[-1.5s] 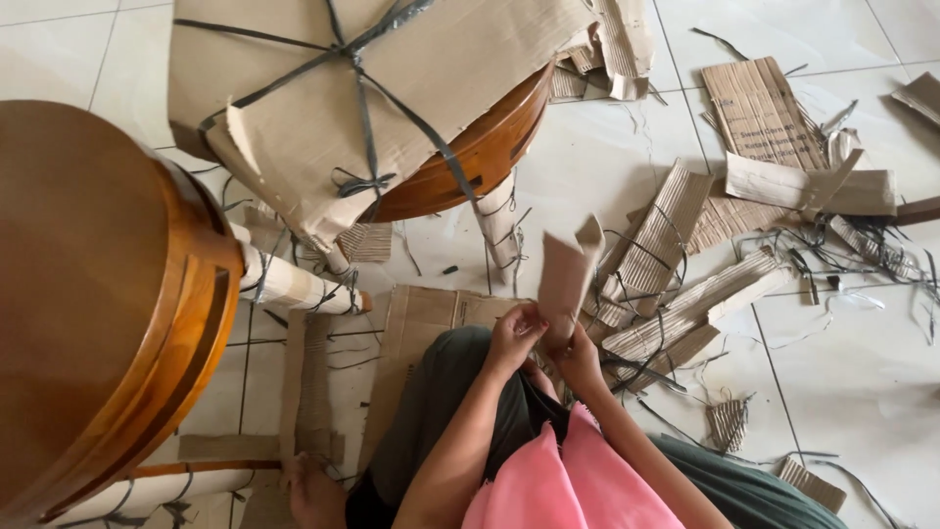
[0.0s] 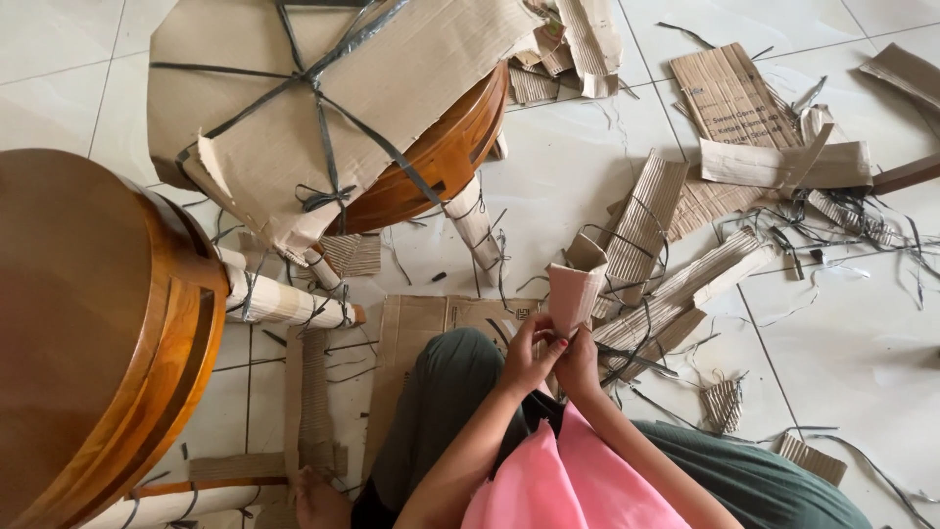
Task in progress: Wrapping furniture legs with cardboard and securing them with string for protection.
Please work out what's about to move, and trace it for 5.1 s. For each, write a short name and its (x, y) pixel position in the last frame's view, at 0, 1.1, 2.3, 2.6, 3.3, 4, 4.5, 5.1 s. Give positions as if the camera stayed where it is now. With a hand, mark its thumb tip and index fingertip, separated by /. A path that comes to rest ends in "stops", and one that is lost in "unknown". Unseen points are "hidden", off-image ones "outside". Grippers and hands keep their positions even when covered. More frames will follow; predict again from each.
folded corrugated cardboard strip: (574, 294) (608, 326) (536, 310) (529, 259) (619, 299) (530, 308) (429, 443) outside
short black string: hidden hidden (715, 397) (652, 364) hidden hidden hidden outside
left hand: (571, 340)/(558, 319) (586, 346)/(594, 350) (515, 379)/(507, 375) (521, 340)/(513, 337) (553, 341)/(564, 336) (532, 403)/(517, 385) outside outside
right hand: (546, 337)/(566, 327) (594, 367)/(609, 347) (657, 371)/(621, 352) (619, 382)/(590, 364) (580, 371)/(598, 369) (557, 382)/(578, 364) (454, 485)/(451, 443) outside

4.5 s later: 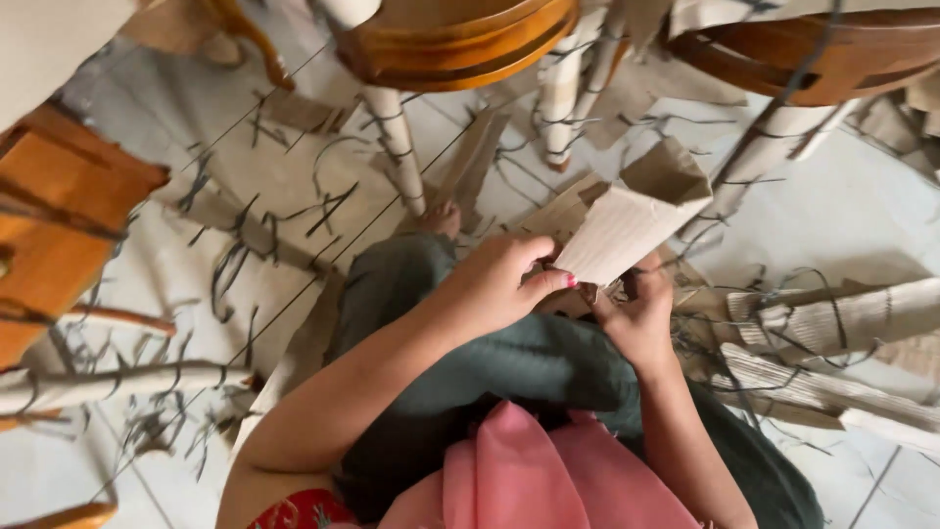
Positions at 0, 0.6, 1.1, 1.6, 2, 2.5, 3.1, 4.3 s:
folded corrugated cardboard strip: (629, 220) (399, 265) (319, 262) (388, 241) (457, 240) (556, 321) (672, 296) (839, 384)
short black string: hidden (446, 358) (381, 361) (432, 332) hidden hidden hidden hidden
left hand: (569, 280)/(550, 274) (355, 315)/(350, 306) (300, 325)/(287, 332) (387, 294)/(370, 298) (447, 286)/(435, 285) (515, 332)/(507, 320) (623, 350)/(578, 337) (749, 374)/(783, 316)
right hand: (578, 284)/(608, 256) (384, 323)/(383, 289) (335, 315)/(346, 281) (391, 290)/(409, 242) (454, 290)/(470, 252) (511, 340)/(528, 273) (661, 350)/(670, 346) (755, 378)/(777, 398)

